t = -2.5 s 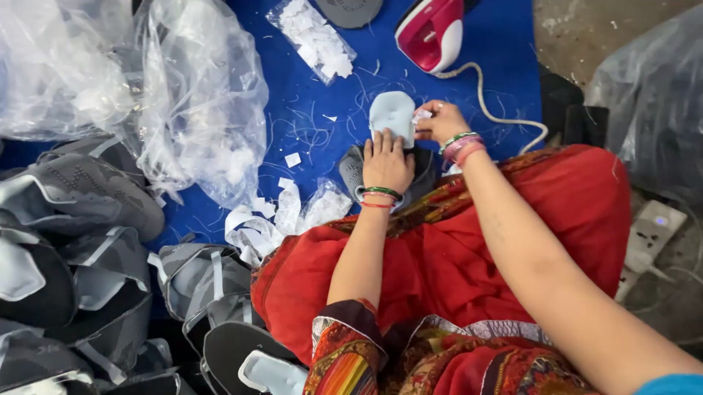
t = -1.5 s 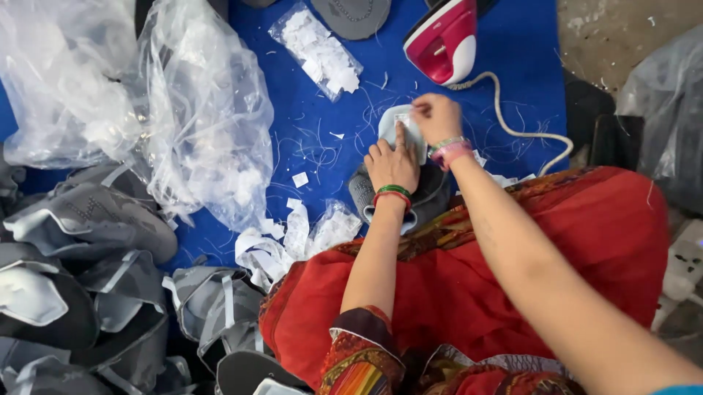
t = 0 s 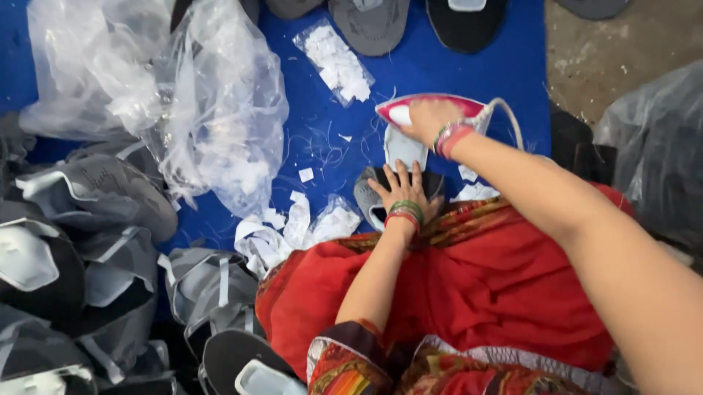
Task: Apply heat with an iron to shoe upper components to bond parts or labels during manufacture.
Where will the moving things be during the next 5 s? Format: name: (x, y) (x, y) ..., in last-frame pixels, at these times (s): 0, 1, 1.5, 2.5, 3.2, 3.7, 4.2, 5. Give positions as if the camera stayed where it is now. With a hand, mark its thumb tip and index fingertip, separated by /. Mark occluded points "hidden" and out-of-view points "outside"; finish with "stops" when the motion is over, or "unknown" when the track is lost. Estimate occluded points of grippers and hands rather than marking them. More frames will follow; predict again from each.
pink and white electric iron: (434, 114) (432, 124) (429, 55) (449, 81) stops
grey shoe upper with pale blue tongue: (401, 181) (403, 188) (403, 184) (404, 183) (396, 269) hidden hidden hidden
grey shoe upper with pale blue tongue: (209, 290) (209, 290) (209, 290) (209, 290) (209, 290) (209, 290) (269, 249) (395, 163)
left hand: (443, 202)/(414, 163) (443, 200)/(416, 164) (442, 201)/(416, 164) (433, 202)/(418, 161) (189, 219)/(180, 199) unknown
right hand: (402, 133)/(419, 118) (411, 140)/(427, 124) (419, 66)/(442, 45) (416, 121)/(420, 121) (412, 227)/(387, 200) (475, 58)/(454, 52) (401, 204)/(388, 189) (453, 138)/(417, 133)

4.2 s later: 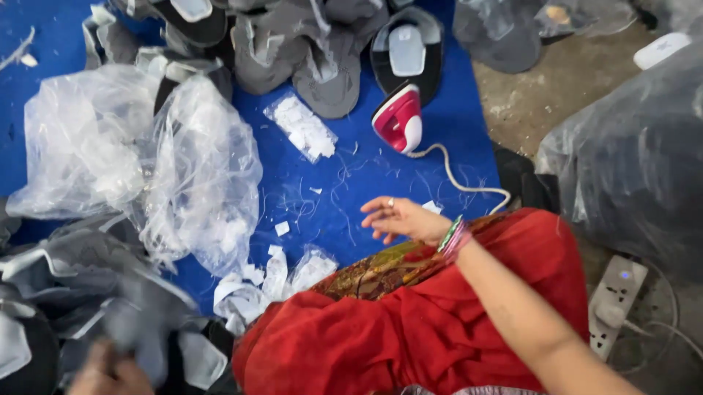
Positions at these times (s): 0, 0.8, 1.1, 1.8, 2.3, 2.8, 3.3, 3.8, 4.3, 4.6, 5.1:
pink and white electric iron: (399, 118) (399, 118) (399, 118) (399, 118) (399, 118) (399, 118) (399, 118) (394, 148) (400, 159) (392, 175) (396, 152)
grey shoe upper with pale blue tongue: (248, 285) (362, 182) (379, 202) (364, 216) (374, 218) (375, 223) (378, 225) (378, 227) (376, 233) (374, 227) (380, 226)
small white label: hidden hidden hidden (431, 195) (383, 174) (380, 174) (380, 175) (379, 174) (377, 181) stops
right hand: (374, 223)/(362, 212) (410, 160)/(380, 159) (410, 171)/(405, 151) (433, 196)/(439, 189) (389, 171)/(388, 168) (391, 173)/(393, 170) (416, 155)/(435, 137) (384, 160)/(400, 139) (380, 176)/(392, 157) (376, 180)/(390, 162) (378, 171)/(388, 151)

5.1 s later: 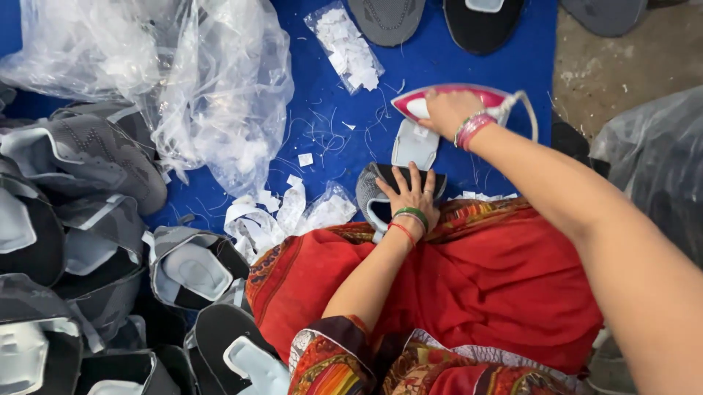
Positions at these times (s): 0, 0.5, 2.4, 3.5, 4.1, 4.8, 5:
pink and white electric iron: (450, 106) (440, 119) (490, 87) stops
grey shoe upper with pale blue tongue: hidden hidden hidden (399, 136) (394, 174) (390, 175) (393, 162)
small white label: hidden hidden hidden hidden hidden (362, 96) (381, 100)
right hand: (419, 123)/(435, 102) (415, 121)/(435, 100) (511, 84)/(500, 88) (457, 112)/(421, 105) (390, 211)/(386, 186) (398, 180)/(399, 166) (403, 163)/(412, 121)

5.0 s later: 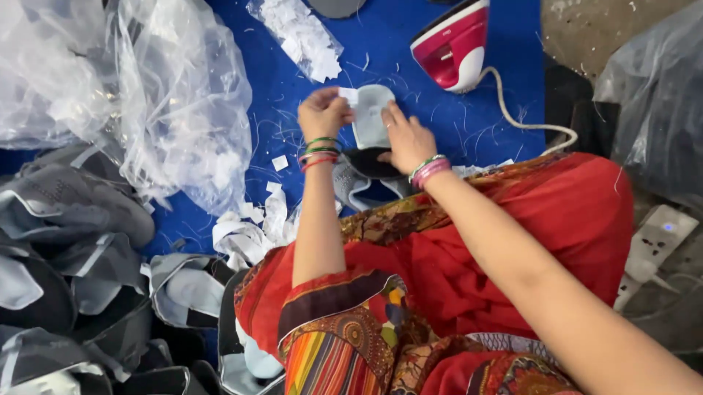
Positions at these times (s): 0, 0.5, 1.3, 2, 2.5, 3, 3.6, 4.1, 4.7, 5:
pink and white electric iron: (453, 46) (453, 46) (453, 46) (414, 91) (403, 97) (413, 115) (379, 118) (376, 75) (404, 97) (404, 97)
small white label: (348, 97) (383, 102) (369, 110) (366, 111) hidden hidden hidden (378, 113) stops
left hand: (341, 99)/(341, 93) (370, 100)/(376, 94) (365, 140)/(368, 111) (368, 136)/(369, 111) (408, 188)/(396, 155) (415, 191)/(404, 159) (416, 193)/(405, 158) (418, 196)/(404, 159) (416, 191)/(402, 157) (419, 192)/(408, 162)
right hand: (384, 158)/(384, 113) (384, 167)/(382, 108) (417, 128)/(439, 108) (384, 118)/(397, 85) (375, 114)/(391, 86) (398, 125)/(409, 98) (372, 111)/(388, 86) (382, 54)/(406, 28) (429, 85)/(446, 73) (381, 114)/(381, 103)

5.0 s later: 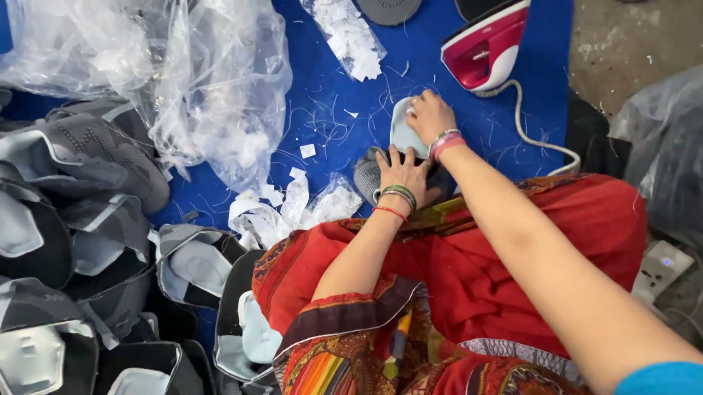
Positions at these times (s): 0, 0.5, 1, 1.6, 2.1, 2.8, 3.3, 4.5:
grey shoe upper with pale blue tongue: (404, 162) (424, 30) hidden hidden hidden hidden hidden hidden
grey shoe upper with pale blue tongue: (198, 264) (198, 264) (259, 218) (382, 126) (388, 185) (394, 178) (403, 179) (405, 184)
small white label: hidden hidden hidden hidden hidden hidden (377, 95) (407, 124)
left hand: (438, 191)/(429, 162) (262, 148)/(242, 122) unknown
right hand: (410, 114)/(412, 104) (442, 83)/(436, 70) (404, 106)/(375, 124) (424, 113)/(396, 110) (451, 133)/(466, 130) (379, 190)/(376, 184) (405, 173)/(417, 148) (397, 176)/(411, 130)

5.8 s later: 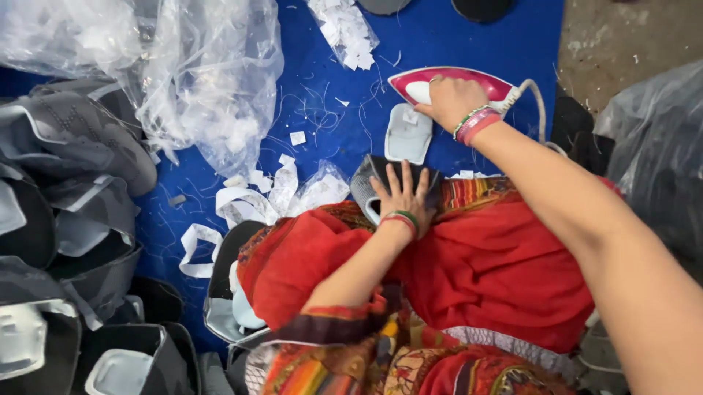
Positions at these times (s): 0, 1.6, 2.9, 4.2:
pink and white electric iron: (450, 90) (436, 110) (474, 17) hidden
left hand: (442, 210)/(426, 169) (442, 201)/(430, 162) (124, 140)/(56, 128) outside

